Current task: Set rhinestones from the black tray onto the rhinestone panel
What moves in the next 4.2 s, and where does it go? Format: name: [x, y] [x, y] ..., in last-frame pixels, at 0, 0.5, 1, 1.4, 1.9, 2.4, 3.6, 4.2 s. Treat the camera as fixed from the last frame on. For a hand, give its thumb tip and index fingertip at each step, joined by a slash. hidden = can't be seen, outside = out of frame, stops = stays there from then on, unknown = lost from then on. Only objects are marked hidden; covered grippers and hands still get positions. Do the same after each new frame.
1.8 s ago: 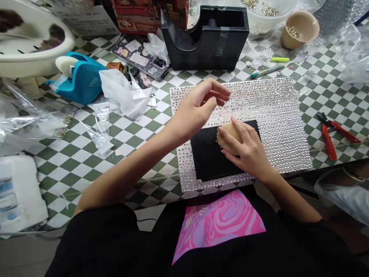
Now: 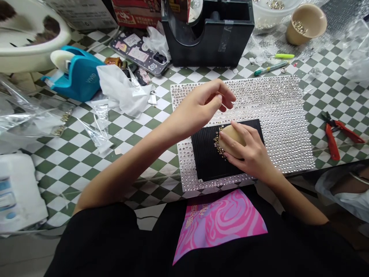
beige fabric-wrapped round pad: [232, 141] [216, 146] [235, 142] [227, 144] [224, 144] [234, 143] [225, 141] [237, 139]
right hand: [227, 151]/[220, 133] [212, 159]/[203, 143] [229, 152]/[224, 132] [223, 157]/[217, 137] [218, 157]/[212, 137] [227, 155]/[222, 137] [220, 153]/[213, 136] [232, 150]/[229, 130]

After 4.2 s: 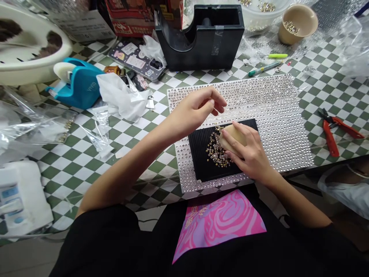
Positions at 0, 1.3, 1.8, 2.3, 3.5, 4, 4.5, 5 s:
beige fabric-wrapped round pad: [233, 139] [101, 103] [123, 107] stops
green rhinestone picker pen: [265, 68] [263, 69] [271, 90] [286, 125] [248, 126] [244, 124] [245, 123] [247, 103]
left hand: [213, 103]/[225, 108] [88, 90]/[83, 73] [140, 122]/[131, 111] [166, 174]/[176, 171] [174, 132]/[181, 134] [161, 123]/[172, 129] [161, 120]/[170, 128] [161, 120]/[170, 128]
right hand: [229, 150]/[225, 130] [266, 67]/[264, 67] unknown

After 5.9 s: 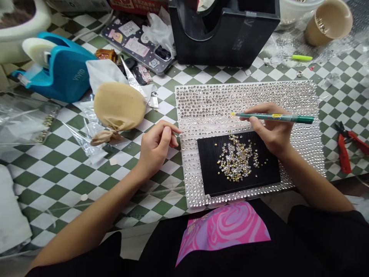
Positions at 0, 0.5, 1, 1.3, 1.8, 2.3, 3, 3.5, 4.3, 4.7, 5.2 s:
green rhinestone picker pen: [272, 117] [277, 131] [284, 125] [272, 121] [270, 123] [270, 123] [287, 134] [278, 124] [283, 128] [282, 133] [281, 121]
right hand: [250, 120]/[246, 114] [250, 136]/[246, 136] [254, 126]/[252, 125] [248, 123]/[245, 119] [247, 124]/[243, 120] [247, 124]/[243, 120] [257, 137]/[255, 138] [252, 124]/[249, 120] [254, 130]/[251, 129] [254, 137]/[251, 139] [254, 120]/[252, 118]

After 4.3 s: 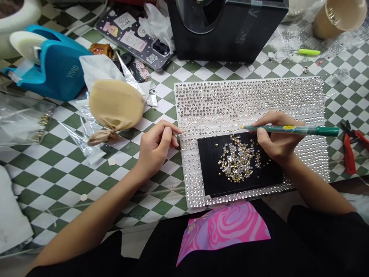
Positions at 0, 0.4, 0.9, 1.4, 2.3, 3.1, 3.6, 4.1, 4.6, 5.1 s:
green rhinestone picker pen: [288, 129] [287, 134] [286, 121] [285, 121] [283, 139] [292, 131] [281, 124] [279, 128] [287, 132] [279, 137]
right hand: [257, 130]/[254, 129] [256, 137]/[254, 139] [257, 119]/[255, 117] [256, 122]/[254, 120] [252, 142]/[250, 143] [258, 130]/[256, 130] [254, 124]/[251, 124] [251, 127]/[250, 125] [254, 131]/[251, 131] [249, 138]/[246, 139]

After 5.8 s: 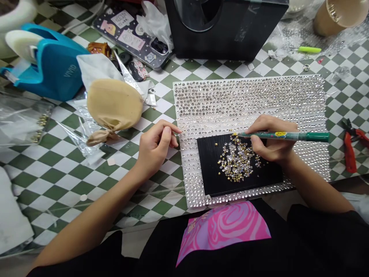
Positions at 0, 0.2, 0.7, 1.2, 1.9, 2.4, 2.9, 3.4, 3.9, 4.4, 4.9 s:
green rhinestone picker pen: [280, 135] [279, 136] [279, 134] [280, 134] [270, 132] [278, 135] [279, 134] [283, 129] [270, 124] [272, 124] [282, 134]
right hand: [251, 138]/[247, 138] [249, 138]/[245, 139] [250, 138]/[246, 139] [251, 137]/[247, 138] [247, 128]/[243, 127] [249, 137]/[244, 138] [250, 137]/[246, 138] [251, 130]/[247, 129] [246, 125]/[241, 122] [246, 125]/[242, 122] [251, 137]/[247, 139]

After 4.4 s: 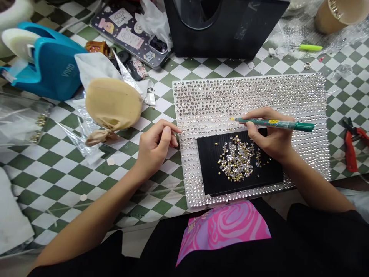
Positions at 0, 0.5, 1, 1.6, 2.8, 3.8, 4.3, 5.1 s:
green rhinestone picker pen: [273, 123] [282, 134] [281, 126] [266, 126] [279, 142] [265, 122] [279, 133] [267, 122]
right hand: [246, 124]/[242, 121] [251, 137]/[247, 138] [250, 127]/[247, 124] [242, 127]/[238, 125] [250, 145]/[245, 149] [242, 123]/[237, 119] [248, 136]/[242, 134] [245, 123]/[238, 118]

